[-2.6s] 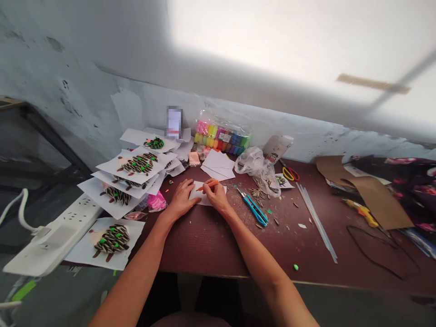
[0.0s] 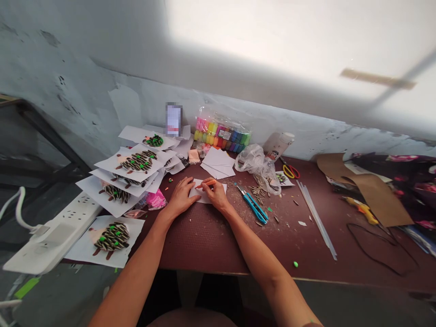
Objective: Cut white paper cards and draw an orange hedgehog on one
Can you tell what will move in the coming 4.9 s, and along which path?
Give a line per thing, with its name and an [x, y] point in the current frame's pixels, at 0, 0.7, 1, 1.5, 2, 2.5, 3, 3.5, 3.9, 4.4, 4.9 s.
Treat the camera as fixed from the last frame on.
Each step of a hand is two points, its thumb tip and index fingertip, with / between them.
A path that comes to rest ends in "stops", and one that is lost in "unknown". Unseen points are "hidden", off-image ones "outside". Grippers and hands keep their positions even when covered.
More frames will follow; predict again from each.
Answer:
orange marker pen: [206, 183] [206, 185] [206, 185] [206, 185] [207, 185] [212, 184] [213, 184] [214, 184] [217, 183] [221, 183] [225, 185]
right hand: [201, 182]/[199, 188] [201, 182]/[198, 188] [201, 182]/[199, 188] [201, 183]/[200, 188] [203, 183]/[199, 187] [208, 182]/[206, 187] [210, 182]/[209, 188] [210, 181]/[209, 188] [212, 181]/[211, 187] [216, 181]/[215, 185] [221, 182]/[219, 186]

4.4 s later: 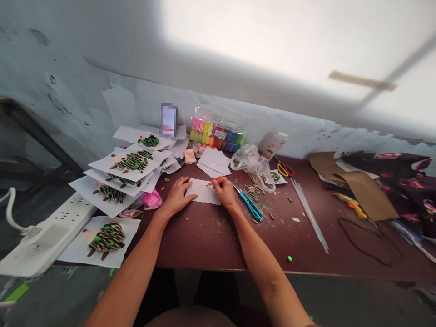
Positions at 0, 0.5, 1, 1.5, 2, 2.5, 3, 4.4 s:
orange marker pen: [217, 182] [221, 183] [224, 185] [226, 189] [226, 189] [225, 190] [213, 189] [201, 188]
right hand: [212, 180]/[211, 184] [217, 180]/[215, 185] [220, 182]/[218, 189] [222, 186]/[220, 192] [223, 187]/[221, 194] [223, 187]/[221, 194] [208, 186]/[204, 189] [195, 186]/[193, 188]

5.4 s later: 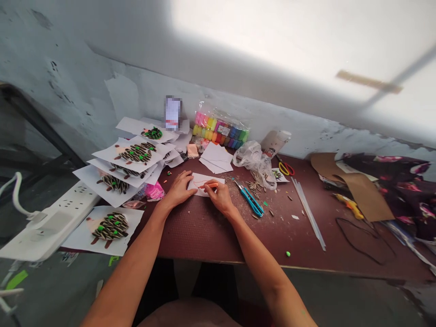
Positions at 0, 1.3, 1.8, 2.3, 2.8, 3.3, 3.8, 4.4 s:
orange marker pen: [208, 186] [227, 189] [229, 188] [220, 179] [215, 180] [212, 181] [213, 182] [209, 185]
right hand: [204, 184]/[201, 188] [225, 187]/[220, 192] [227, 185]/[223, 190] [216, 176]/[214, 181] [210, 178]/[208, 182] [208, 178]/[205, 182] [208, 180]/[206, 184] [204, 183]/[201, 187]

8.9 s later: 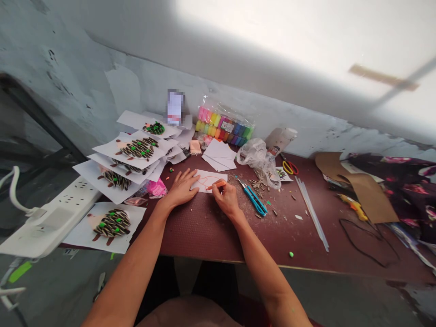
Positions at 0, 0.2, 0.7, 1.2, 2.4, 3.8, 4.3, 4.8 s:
right hand: [213, 184]/[208, 188] [213, 184]/[209, 189] [213, 185]/[208, 189] [214, 183]/[210, 188] [222, 185]/[217, 189] stops

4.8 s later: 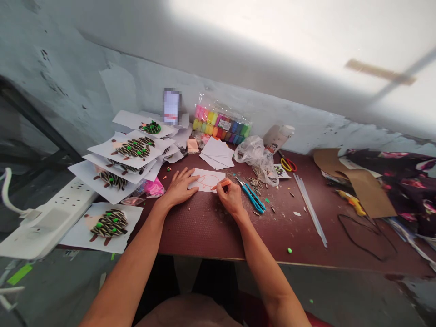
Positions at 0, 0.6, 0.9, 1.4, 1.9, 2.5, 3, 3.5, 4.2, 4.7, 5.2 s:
orange marker pen: [221, 185] [221, 185] [221, 184] [223, 182] [232, 181] stops
right hand: [218, 184]/[216, 190] [218, 184]/[216, 189] [219, 183]/[215, 189] [220, 181]/[216, 186] [230, 180]/[228, 184] stops

